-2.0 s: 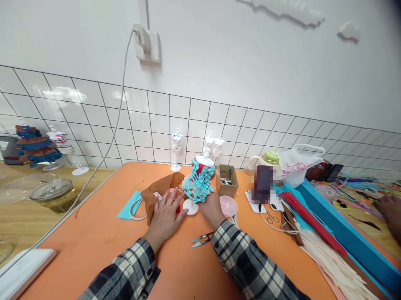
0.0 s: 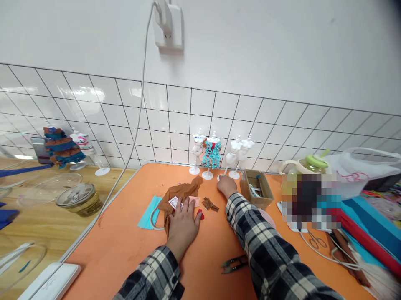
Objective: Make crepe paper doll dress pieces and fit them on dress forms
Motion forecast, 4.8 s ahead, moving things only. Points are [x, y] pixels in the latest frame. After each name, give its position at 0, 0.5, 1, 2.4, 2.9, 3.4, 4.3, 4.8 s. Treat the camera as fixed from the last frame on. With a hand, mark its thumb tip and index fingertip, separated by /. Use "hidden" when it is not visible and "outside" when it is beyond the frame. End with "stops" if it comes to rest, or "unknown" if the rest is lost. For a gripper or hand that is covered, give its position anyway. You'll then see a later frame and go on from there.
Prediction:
bare white dress form: [231, 157] [234, 184] [236, 192] stops
black-handled thread snips: [234, 265] [234, 265] [234, 265] [249, 271] [255, 278] [264, 278] outside outside
long red crepe paper strip: [367, 240] [367, 240] [367, 240] [367, 240] [367, 240] [367, 240] [367, 240] [356, 235]
brown crepe paper sheet: [177, 194] [177, 194] [183, 196] [196, 223] stops
left hand: [198, 212]/[194, 201] [196, 208]/[194, 197] [170, 208]/[175, 203] [142, 210]/[134, 206] [149, 213]/[139, 215] unknown
right hand: [221, 183]/[219, 181] [223, 211]/[219, 207] [224, 227]/[216, 213] [239, 261]/[232, 253] [239, 261]/[232, 253] [238, 260]/[231, 248] [293, 237]/[285, 233] [363, 245]/[364, 247]

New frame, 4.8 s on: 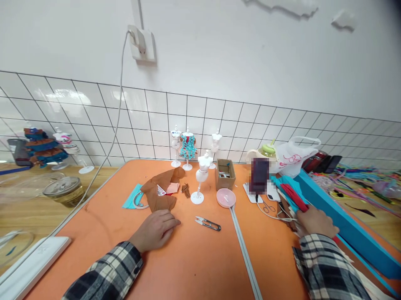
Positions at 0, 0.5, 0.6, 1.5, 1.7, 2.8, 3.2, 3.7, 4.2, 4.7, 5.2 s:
long red crepe paper strip: [302, 206] [319, 199] [309, 198] [180, 238] [186, 219] [178, 255] [174, 272] [171, 271] [184, 257] [299, 217] [295, 215]
left hand: [171, 226]/[180, 226] [171, 227]/[181, 228] [172, 230]/[184, 228] [165, 247]/[161, 249] [167, 227]/[167, 231] [190, 218]/[194, 226] [200, 236]/[201, 249] [197, 234]/[199, 251] [184, 220]/[185, 220] [148, 195]/[148, 192] [147, 201]/[148, 201]
right hand: [300, 209]/[302, 211] [324, 210]/[320, 203] [312, 211]/[308, 202] [203, 230]/[201, 226] [207, 222]/[203, 220] [193, 229]/[197, 228] [196, 225]/[198, 228] [198, 224]/[199, 227] [208, 216]/[209, 219] [321, 222]/[330, 228] [175, 214]/[169, 210]

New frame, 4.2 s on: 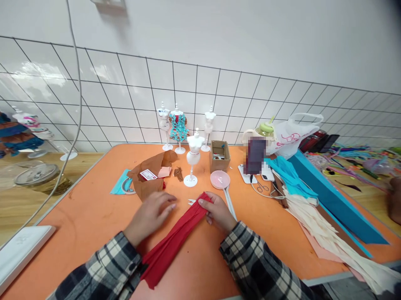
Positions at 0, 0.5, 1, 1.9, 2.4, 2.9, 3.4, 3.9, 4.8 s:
long red crepe paper strip: [176, 238] [291, 195] [288, 193] stops
pink crepe paper piece: [164, 172] [164, 172] [164, 172] [161, 172] [171, 195] [180, 205] [179, 207] [175, 205] [162, 214]
left hand: [174, 204]/[177, 203] [136, 181]/[138, 178] [136, 187]/[138, 187] [147, 184]/[149, 179] [163, 196]/[168, 196] [176, 200]/[181, 203] [174, 201]/[176, 195] [164, 200]/[167, 196] [139, 210]/[136, 212]
right hand: [200, 199]/[201, 201] [311, 199]/[320, 204] [166, 198]/[160, 195] [167, 174]/[162, 171] [173, 196]/[176, 196] [187, 206]/[190, 217] [199, 203]/[202, 212] [202, 202]/[205, 210] [207, 205]/[208, 213]

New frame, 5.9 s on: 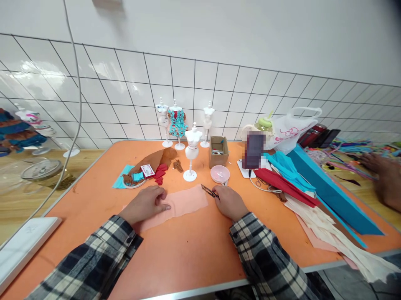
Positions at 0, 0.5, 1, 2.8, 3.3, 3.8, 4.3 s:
bare white dress form: [192, 151] [192, 151] [192, 151] [192, 151] [191, 165] [183, 196] [211, 211]
pink crepe paper piece: [177, 204] [175, 203] [173, 197] [184, 158] [180, 183] [176, 201] [183, 223]
left hand: [169, 205]/[163, 201] [166, 201]/[163, 198] [167, 188]/[166, 188] [189, 151]/[184, 151] [187, 161]/[183, 163] [178, 188]/[173, 192] [184, 215]/[182, 211]
right hand: [219, 196]/[215, 194] [220, 199]/[216, 194] [188, 195]/[189, 191] [195, 154]/[193, 152] [194, 154]/[192, 151] [184, 190]/[179, 178] [215, 211]/[206, 201]

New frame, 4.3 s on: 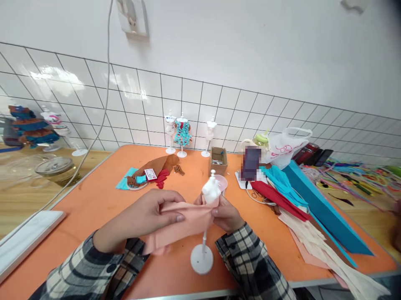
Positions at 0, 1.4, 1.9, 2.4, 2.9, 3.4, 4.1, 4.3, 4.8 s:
bare white dress form: [209, 212] [188, 206] [196, 190] [198, 186] stops
black-handled thread snips: hidden hidden hidden [214, 203] [178, 203] [181, 210] stops
pink crepe paper piece: [183, 223] [154, 206] [153, 206] [162, 203] [153, 199] [163, 207] [167, 212] stops
left hand: [185, 216]/[183, 213] [155, 198]/[150, 201] [145, 203]/[141, 204] [160, 192]/[161, 193] [152, 196]/[159, 187] [165, 207]/[169, 200] [172, 207]/[172, 204] [173, 209]/[172, 205] [174, 210]/[174, 205]
right hand: [212, 214]/[204, 205] [184, 198]/[193, 181] [197, 194]/[198, 174] [225, 208]/[217, 195] [174, 209]/[171, 209] [184, 207]/[179, 220] [186, 212]/[183, 223] stops

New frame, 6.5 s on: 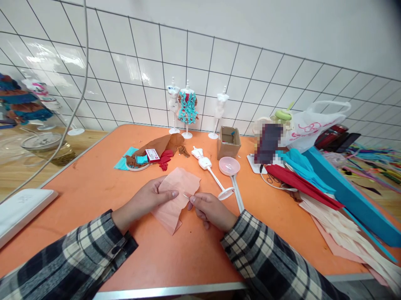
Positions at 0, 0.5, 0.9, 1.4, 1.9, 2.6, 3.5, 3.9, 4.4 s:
left hand: [181, 194]/[182, 189] [181, 194]/[182, 188] [183, 195]/[182, 191] [183, 195]/[181, 192] [184, 195]/[182, 190] [185, 196]/[184, 193] [184, 196]/[187, 186] [187, 198]/[188, 189] [184, 196]/[189, 184]

